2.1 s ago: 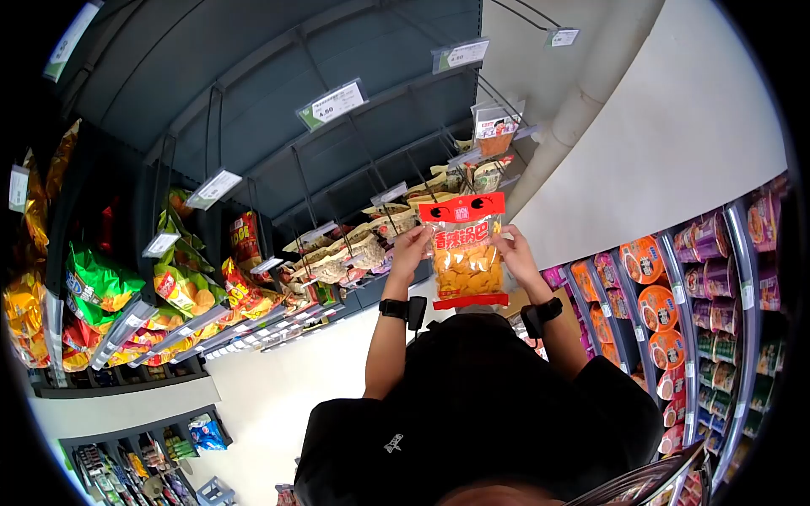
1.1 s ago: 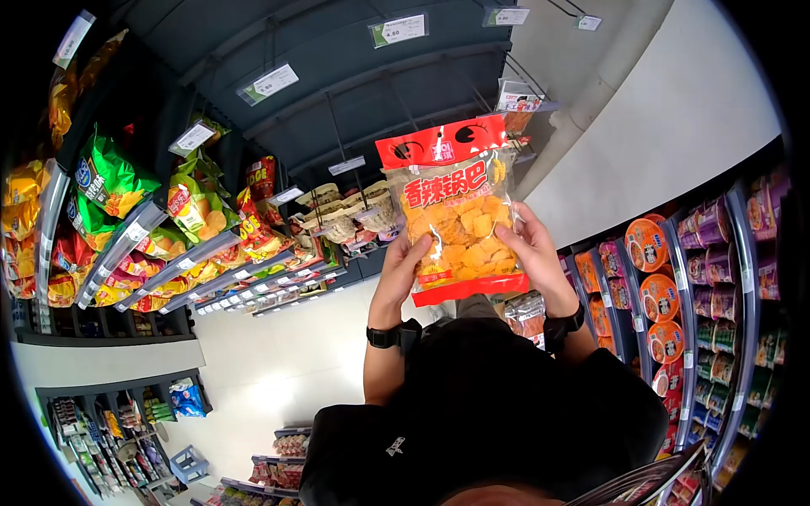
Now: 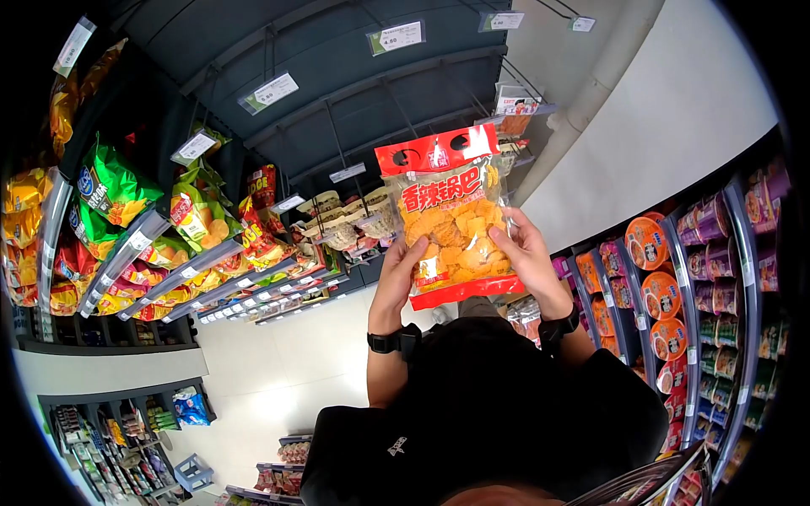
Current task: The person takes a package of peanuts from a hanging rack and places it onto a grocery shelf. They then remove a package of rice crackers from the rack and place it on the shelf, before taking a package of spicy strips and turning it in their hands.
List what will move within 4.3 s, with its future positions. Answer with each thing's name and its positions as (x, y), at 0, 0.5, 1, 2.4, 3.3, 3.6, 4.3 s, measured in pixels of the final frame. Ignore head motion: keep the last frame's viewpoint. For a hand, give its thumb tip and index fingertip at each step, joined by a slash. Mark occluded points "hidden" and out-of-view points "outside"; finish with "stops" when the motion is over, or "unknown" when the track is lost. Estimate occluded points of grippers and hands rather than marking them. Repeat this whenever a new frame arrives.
red and clear bag of rice crackers: (453, 218) (427, 207) (460, 212) (458, 220) (458, 220) (452, 227) (451, 218)
left hand: (422, 236)/(429, 222) (414, 237)/(403, 212) (460, 257)/(444, 212) (434, 241)/(428, 216) (433, 242)/(424, 214) (435, 249)/(418, 215) (466, 281)/(447, 228)
right hand: (492, 229)/(492, 211) (485, 236)/(495, 202) (467, 245)/(470, 208) (504, 220)/(487, 217) (503, 219)/(486, 215) (498, 220)/(490, 208) (466, 248)/(465, 214)

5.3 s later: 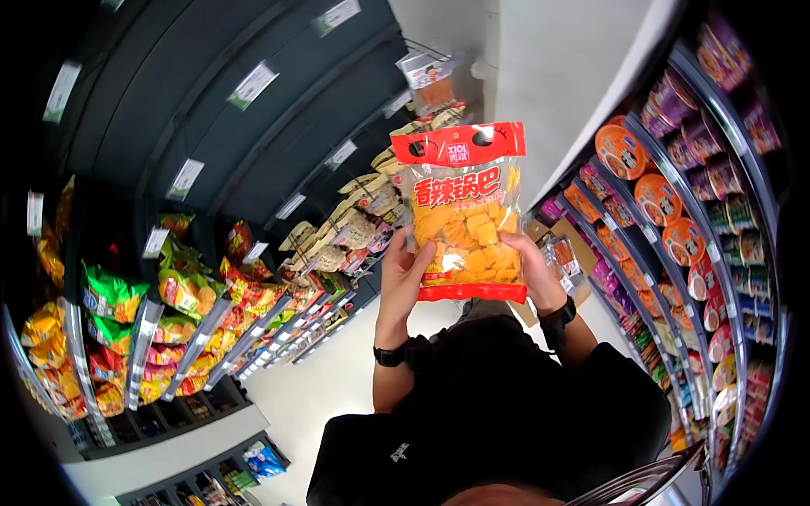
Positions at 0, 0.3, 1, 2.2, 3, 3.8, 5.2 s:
red and clear bag of rice crackers: (464, 213) (547, 242) (688, 431) hidden hidden hidden hidden
left hand: (431, 241)/(424, 221) (508, 260)/(502, 235) (674, 429)/(683, 411) unknown
right hand: (504, 230)/(480, 221) (574, 270)/(560, 245) (661, 469)/(673, 452) unknown

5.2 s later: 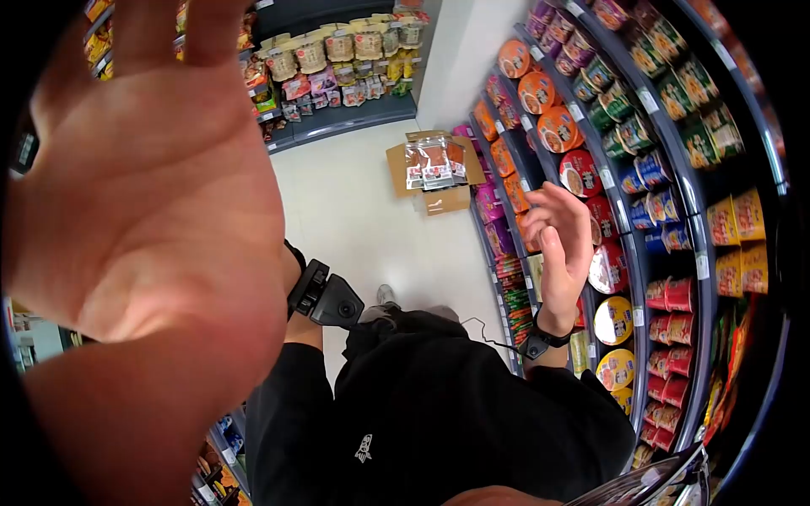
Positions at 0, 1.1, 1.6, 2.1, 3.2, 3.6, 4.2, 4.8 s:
right hand: (547, 225)/(551, 182) (334, 2)/outside outside outside outside stops

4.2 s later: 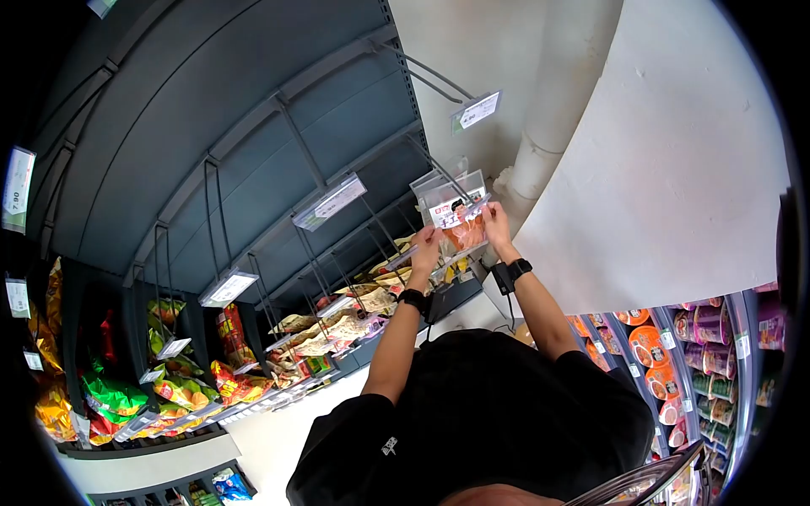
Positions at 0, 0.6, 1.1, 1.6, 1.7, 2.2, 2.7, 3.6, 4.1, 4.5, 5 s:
white and clear spicy strips packet: (459, 216) (469, 235) (472, 270) (455, 319) (447, 338) (402, 419) (409, 425) (435, 415) (469, 414) (454, 414) (452, 412)
left hand: (439, 225)/(437, 226) (445, 242)/(446, 247) (446, 272)/(450, 271) (414, 337)/(424, 330) (399, 364)/(411, 353) (370, 474)/(378, 464) (383, 481)/(391, 468) (442, 495)/(443, 470) (436, 504)/(445, 484) (403, 480)/(416, 457) (432, 479)/(432, 466)
right hand: (483, 203)/(483, 205) (496, 229)/(493, 232) (499, 269)/(496, 275) (473, 353)/(475, 339) (466, 376)/(468, 364) (408, 477)/(414, 459) (415, 488)/(422, 471) (451, 497)/(461, 474) (479, 484)/(480, 454) (484, 490)/(473, 467) (476, 476)/(474, 458)

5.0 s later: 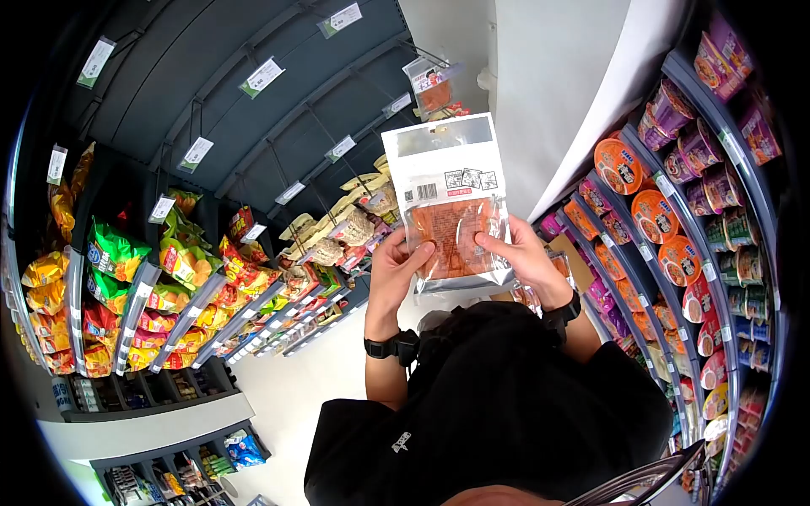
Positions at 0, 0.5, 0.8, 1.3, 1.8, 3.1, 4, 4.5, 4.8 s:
white and clear spicy strips packet: (449, 205) (450, 206) (453, 208) (500, 214) (532, 278) (539, 280) (531, 277) (530, 270) (531, 267)
left hand: (429, 241)/(427, 225) (433, 243)/(431, 226) (435, 243)/(434, 225) (476, 248)/(479, 232) (535, 323)/(534, 291) (547, 268)/(542, 263) (540, 267)/(537, 254) (540, 264)/(535, 254) (543, 261)/(538, 248)
right hand: (480, 233)/(474, 214) (481, 233)/(476, 217) (485, 235)/(480, 220) (533, 254)/(532, 244) (534, 327)/(549, 310) (555, 284)/(558, 285) (545, 278)/(552, 283) (545, 273)/(552, 275) (548, 268)/(555, 270)

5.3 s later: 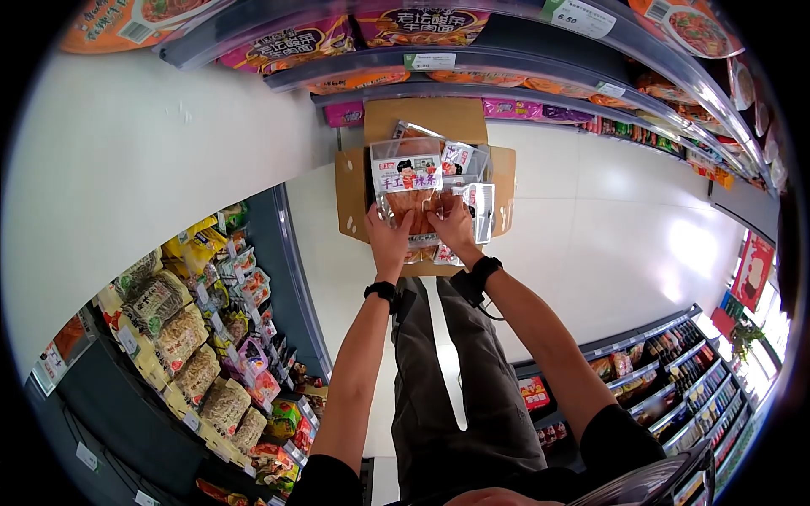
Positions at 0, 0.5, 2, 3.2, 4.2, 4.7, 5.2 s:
white and clear spicy strips packet: (409, 188) (432, 208) (432, 208) hidden hidden hidden hidden
white and clear spicy strips packet: (59, 350) (59, 350) (59, 350) (59, 350) (57, 348) (58, 362) (61, 387)
left hand: (411, 209)/(379, 200) (367, 250)/(338, 237) unknown
right hand: (429, 210)/(446, 196) (453, 351)/(451, 320) unknown

